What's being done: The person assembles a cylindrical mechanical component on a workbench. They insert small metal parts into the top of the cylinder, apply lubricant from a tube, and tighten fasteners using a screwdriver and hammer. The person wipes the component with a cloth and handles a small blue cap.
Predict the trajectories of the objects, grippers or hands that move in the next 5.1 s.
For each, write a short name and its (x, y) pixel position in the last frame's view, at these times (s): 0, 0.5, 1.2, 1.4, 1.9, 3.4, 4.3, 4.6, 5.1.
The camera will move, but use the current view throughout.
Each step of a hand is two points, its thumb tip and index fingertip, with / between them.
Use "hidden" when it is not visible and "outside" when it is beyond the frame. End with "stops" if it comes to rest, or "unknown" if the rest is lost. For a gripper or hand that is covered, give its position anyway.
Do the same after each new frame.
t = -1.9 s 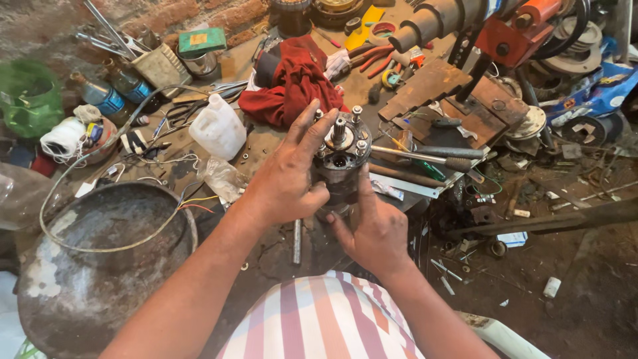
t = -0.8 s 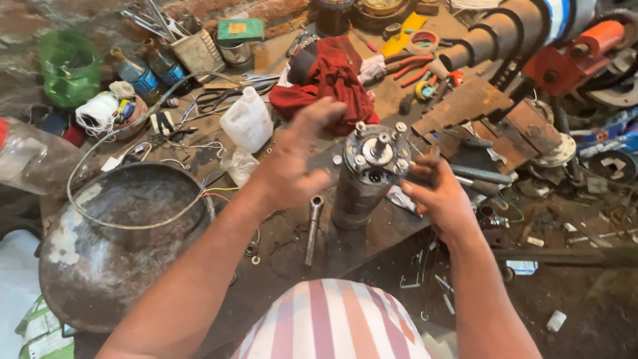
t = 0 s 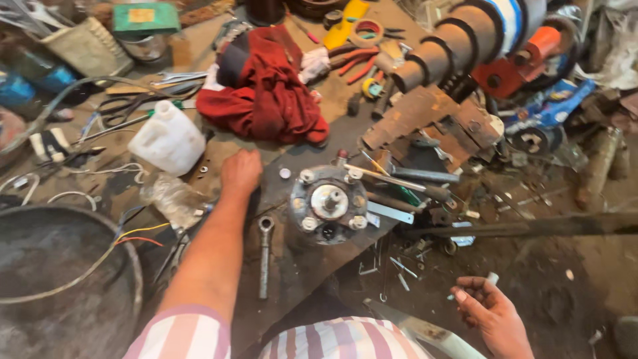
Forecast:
cylindrical metal motor: (324, 209) (324, 209) (324, 209) (324, 209) (324, 209) (335, 220) (329, 202) (329, 202) (341, 204)
left hand: (257, 154)/(254, 156) (215, 180)/(220, 178) (315, 243)/(316, 224) (333, 249)/(326, 212) (298, 186)/(280, 151) (344, 164)/(355, 140) (334, 155)/(340, 145) (319, 140)/(320, 129) (323, 145)/(317, 136)
right hand: (460, 293)/(458, 282) (391, 280)/(391, 258) (333, 255)/(333, 240) (344, 226)/(343, 213) (338, 204)/(344, 200) (352, 214)/(358, 208) (312, 235)/(321, 162) (318, 231)/(303, 159) (378, 192)/(386, 167)

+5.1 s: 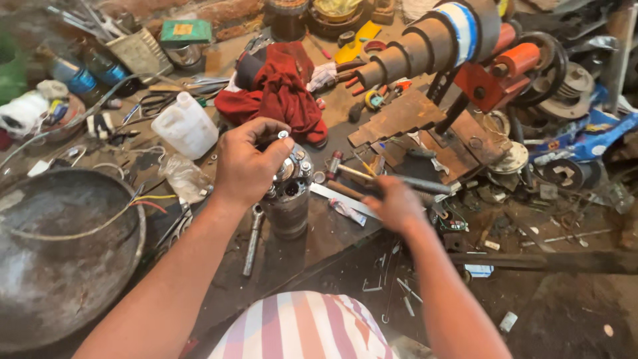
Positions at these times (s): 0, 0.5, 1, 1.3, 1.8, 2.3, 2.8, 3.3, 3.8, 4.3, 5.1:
cylindrical metal motor: (288, 189) (280, 179) stops
green-handled screwdriver with yellow shaft: (369, 170) (386, 181) (403, 192) (413, 199) (410, 192) (404, 191) (407, 189) (403, 187) (404, 189) (398, 185) (392, 193)
left hand: (288, 141)/(286, 134) (219, 201)/(203, 187) (357, 208)/(358, 194) (344, 187)/(361, 192) (339, 181)/(354, 184) (335, 176)/(351, 179) (341, 182)/(351, 179) (340, 175)/(354, 175) (358, 181)/(366, 178) (371, 178)/(375, 176) (377, 181)/(383, 186)
right hand: (363, 201)/(374, 179) (363, 166)/(367, 160) (374, 200)/(365, 183) (409, 216)/(414, 184) (437, 209)/(437, 193) (432, 206)/(434, 188) (440, 200)/(439, 188) (439, 192)/(433, 188) (447, 207)/(443, 194) (456, 205)/(454, 193) (462, 210)/(463, 203)

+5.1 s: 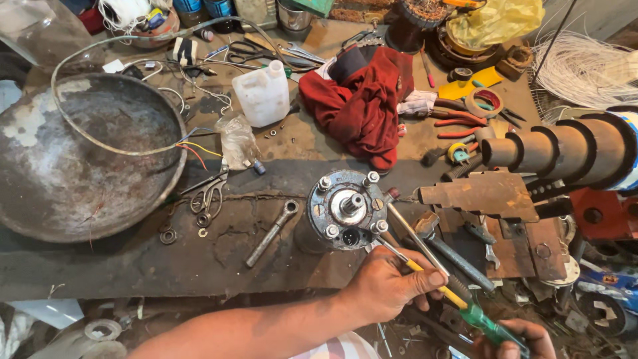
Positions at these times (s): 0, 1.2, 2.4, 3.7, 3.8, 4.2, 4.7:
cylindrical metal motor: (341, 213) (341, 213) (345, 223) (362, 218) (366, 214) (357, 211) (331, 208)
green-handled screwdriver with yellow shaft: (459, 302) (447, 304) (460, 309) (459, 337) (468, 342) (443, 296) (437, 298)
left hand: (445, 276)/(447, 281) (351, 181)/(351, 146) (367, 190)/(370, 180) (366, 197)/(369, 180) (369, 193)/(371, 178) (368, 193)/(377, 172) (347, 172)/(355, 157)
right hand: (508, 334)/(510, 322) (491, 330)/(493, 320) (479, 335)/(493, 312) (465, 347)/outside (477, 348)/(492, 350) (456, 310)/(474, 336) (447, 325)/(450, 296)

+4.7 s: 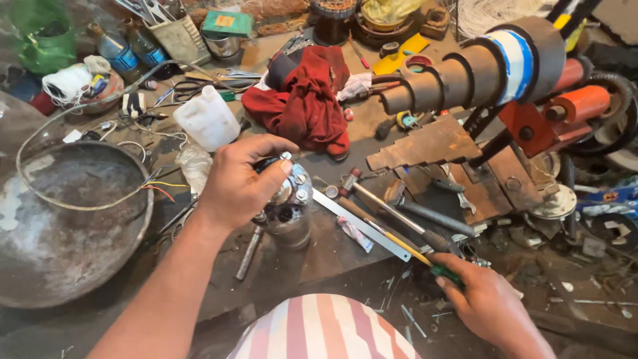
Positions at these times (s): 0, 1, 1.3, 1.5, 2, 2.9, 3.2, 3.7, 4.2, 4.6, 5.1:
green-handled screwdriver with yellow shaft: (424, 259) (394, 266) (384, 270) (381, 266) (381, 251) (392, 252) (404, 244) (405, 246) (406, 244) (403, 239) (402, 231)
small hammer with steel shaft and reddish head: (394, 212) (394, 212) (394, 212) (394, 212) (394, 212) (394, 212) (394, 212) (394, 212) (401, 219) outside (518, 354)
left hand: (285, 165)/(290, 150) (263, 173)/(260, 147) (281, 168)/(281, 147) (274, 165)/(281, 154) (270, 169)/(286, 156) (274, 178)/(287, 166) (303, 185)/(311, 159) (361, 243)/(356, 240) (357, 239)/(352, 239) (356, 236)/(347, 236) (358, 229)/(346, 231)
right hand: (439, 282)/(436, 254) (408, 287)/(413, 263) (398, 289)/(405, 265) (395, 285)/(403, 260) (393, 267)/(403, 244) (396, 265)/(425, 260) (445, 233)/(455, 226) (540, 217)/(477, 222) (404, 238)/(412, 220) outside outside

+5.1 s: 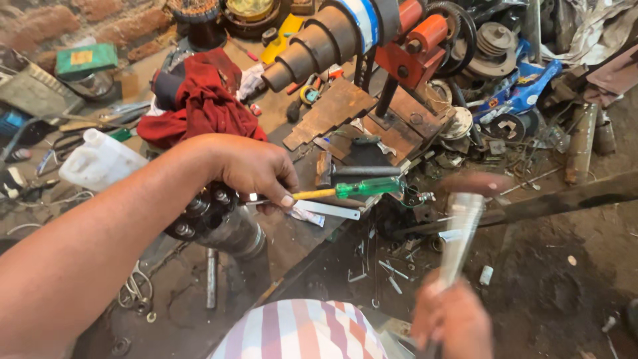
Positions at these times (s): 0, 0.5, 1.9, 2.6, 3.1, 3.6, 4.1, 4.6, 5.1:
cylindrical metal motor: (219, 221) (219, 221) (213, 216) (215, 212) (200, 207) stops
green-handled screwdriver with yellow shaft: (329, 192) (327, 187) (328, 207) (361, 211) (298, 157) (302, 166) stops
small hammer with steel shaft and reddish head: (455, 249) (451, 238) (345, 159) stops
small red and white squeeze tube: (307, 215) (307, 215) (307, 215) (307, 215) (307, 215) (307, 216) (307, 217) (276, 239) (194, 300)
small metal nut: (145, 191) (145, 191) (145, 191) (145, 191) (145, 191) (145, 191) (152, 216) (161, 252) (210, 296)
left hand: (288, 207)/(279, 213) (285, 205)/(282, 212) (193, 204)/(207, 173) (201, 210)/(215, 171) (115, 196)/(109, 176) (149, 196)/(148, 190) (160, 186)/(161, 191) (161, 256)/(160, 251) (204, 306)/(201, 294)
right hand: (437, 286)/(431, 281) (438, 287)/(433, 283) (335, 217)/(362, 208) (369, 222)/(386, 209) (307, 167)/(317, 157) (352, 211)/(358, 197) (321, 239)/(327, 222) (297, 210)/(296, 194) (246, 282)/(247, 274)

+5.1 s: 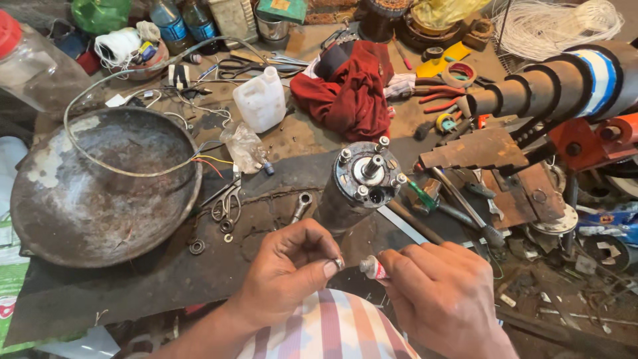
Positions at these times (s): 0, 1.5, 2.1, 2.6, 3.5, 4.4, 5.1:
small red and white squeeze tube: (377, 268) (348, 292) (385, 278) (375, 222) (368, 244) stops
small metal nut: (339, 263) (342, 276) (338, 280) (316, 261) (337, 281) (345, 291) (354, 303)
left hand: (331, 268)/(331, 257) (333, 274)/(337, 265) (330, 280)/(335, 272) (307, 261)/(309, 252) (329, 280)/(328, 270) (337, 291)/(328, 283) (351, 323)/(338, 320)
right hand: (383, 271)/(391, 266) (374, 290)/(377, 286) (395, 278)/(400, 273) (372, 222)/(378, 218) (356, 352)/(348, 272) (410, 352)/(373, 281) outside/(370, 299)

